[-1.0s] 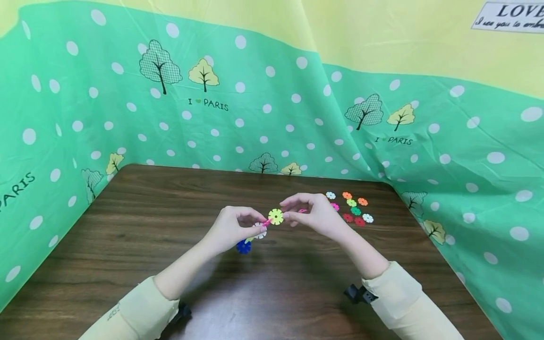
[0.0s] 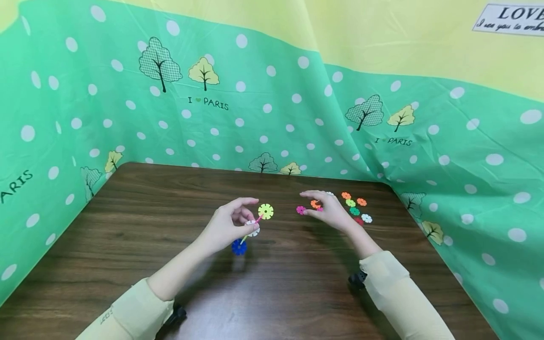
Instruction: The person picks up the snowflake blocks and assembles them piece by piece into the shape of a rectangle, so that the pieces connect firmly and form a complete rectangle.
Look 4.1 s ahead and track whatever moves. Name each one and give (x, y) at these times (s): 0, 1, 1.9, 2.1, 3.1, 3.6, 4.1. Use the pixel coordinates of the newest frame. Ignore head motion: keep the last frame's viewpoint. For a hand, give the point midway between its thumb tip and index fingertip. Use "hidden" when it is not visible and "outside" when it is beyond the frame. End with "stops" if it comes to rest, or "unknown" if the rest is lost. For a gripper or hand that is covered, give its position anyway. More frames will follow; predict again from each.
pink snowflake block: (301, 210) (302, 209) (302, 205) (301, 200) (290, 190) (283, 196) (276, 204)
right hand: (311, 204) (308, 211) (308, 207) (307, 201) (294, 191) (286, 197) (280, 207)

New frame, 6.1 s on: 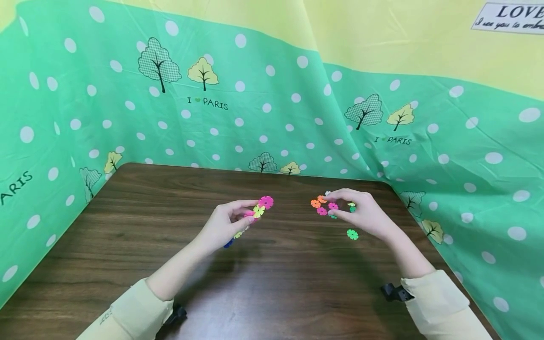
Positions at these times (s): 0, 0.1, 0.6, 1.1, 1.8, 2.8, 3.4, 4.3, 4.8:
light green snowflake block: (353, 234) (353, 234) (353, 234) (352, 233) (354, 234) (345, 209) (327, 195) (292, 194) (285, 202)
right hand: (336, 208) (340, 211) (357, 226) (360, 235) (360, 236) (351, 209) (334, 194) (298, 192) (289, 200)

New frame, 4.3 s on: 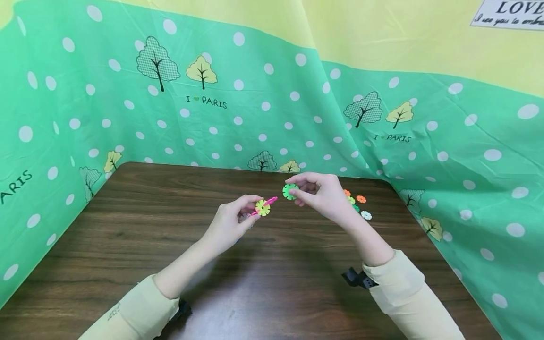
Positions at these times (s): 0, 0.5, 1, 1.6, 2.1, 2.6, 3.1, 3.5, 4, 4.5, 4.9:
light green snowflake block: (290, 192) (283, 200) (282, 202) (281, 203) (280, 203) (279, 203) (284, 197) (284, 201) (282, 203) (282, 206) (278, 198)
left hand: (270, 210) (271, 211) (271, 213) (272, 214) (271, 214) (270, 214) (276, 211) (282, 209) (281, 212) (282, 213) (278, 208)
right hand: (296, 190) (288, 198) (287, 201) (286, 201) (284, 200) (283, 201) (289, 194) (289, 199) (287, 202) (286, 204) (285, 196)

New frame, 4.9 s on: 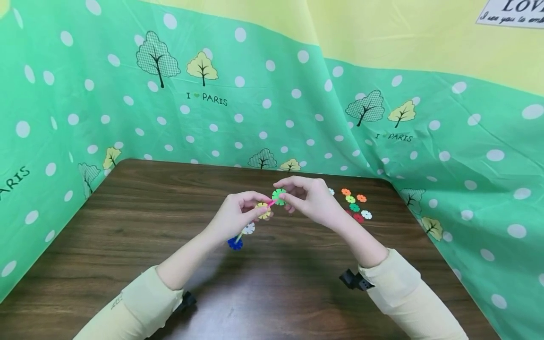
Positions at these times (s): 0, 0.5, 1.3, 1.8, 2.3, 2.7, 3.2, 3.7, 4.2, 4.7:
pink snowflake block: (271, 203) (254, 198) (246, 198) (249, 200) (250, 202) (250, 201) (249, 201) stops
light green snowflake block: (279, 196) (256, 187) (245, 187) (246, 189) (249, 191) (249, 191) (248, 190) stops
orange snowflake block: hidden hidden (315, 200) (315, 200) (315, 200) (313, 200) (316, 197) (312, 189) (299, 185) (288, 184)
left hand: (278, 207) (264, 199) (254, 193) (257, 197) (259, 197) (259, 197) (260, 196) stops
right hand: (286, 195) (302, 189) (319, 195) (324, 201) (323, 200) (322, 200) (323, 197) (319, 189) (306, 184) (297, 183)

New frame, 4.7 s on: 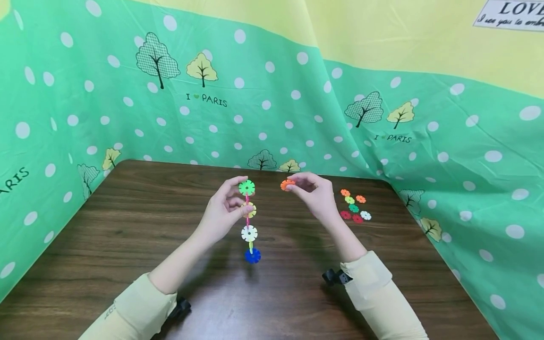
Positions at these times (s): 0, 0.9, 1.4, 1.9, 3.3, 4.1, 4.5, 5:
multicolored snowflake block chain: (249, 222) (253, 226) (255, 231) (255, 235) (256, 237) (259, 229) (257, 229) (246, 223)
pink snowflake block: (247, 198) (254, 202) (256, 206) (255, 210) (256, 212) (258, 215) (257, 216) (247, 213)
light green snowflake block: (246, 188) (255, 191) (256, 195) (256, 198) (257, 200) (259, 203) (257, 204) (248, 202)
orange snowflake block: (287, 185) (270, 191) (269, 195) (268, 199) (269, 200) (268, 206) (269, 206) (259, 204)
left hand: (259, 193) (267, 197) (264, 192) (264, 195) (265, 198) (267, 203) (266, 207) (258, 206)
right hand: (296, 184) (279, 194) (278, 197) (277, 202) (279, 202) (278, 209) (279, 207) (305, 199)

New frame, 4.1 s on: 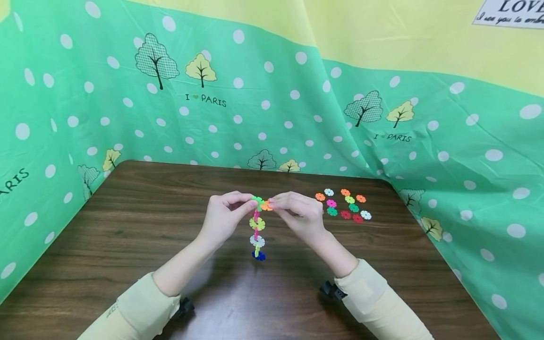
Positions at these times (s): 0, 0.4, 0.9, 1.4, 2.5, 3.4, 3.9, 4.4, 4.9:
multicolored snowflake block chain: (258, 229) (256, 229) (245, 223) (243, 219) (245, 223) stops
pink snowflake block: (257, 214) (256, 215) (246, 213) (243, 212) hidden hidden hidden hidden hidden
light green snowflake block: (258, 203) (256, 204) (246, 202) stops
orange snowflake block: (267, 206) (268, 206) (258, 204) (254, 205) (255, 206) stops
pink snowflake block: hidden hidden hidden (319, 212) (319, 212) (313, 198) (300, 192) (283, 199) (273, 206)
left hand: (265, 203) (264, 207) (257, 206) (252, 208) (257, 207) (259, 206) stops
right hand: (277, 208) (278, 207) (304, 199) (321, 204) (327, 213) (319, 201) (306, 192) (291, 199) (279, 209)

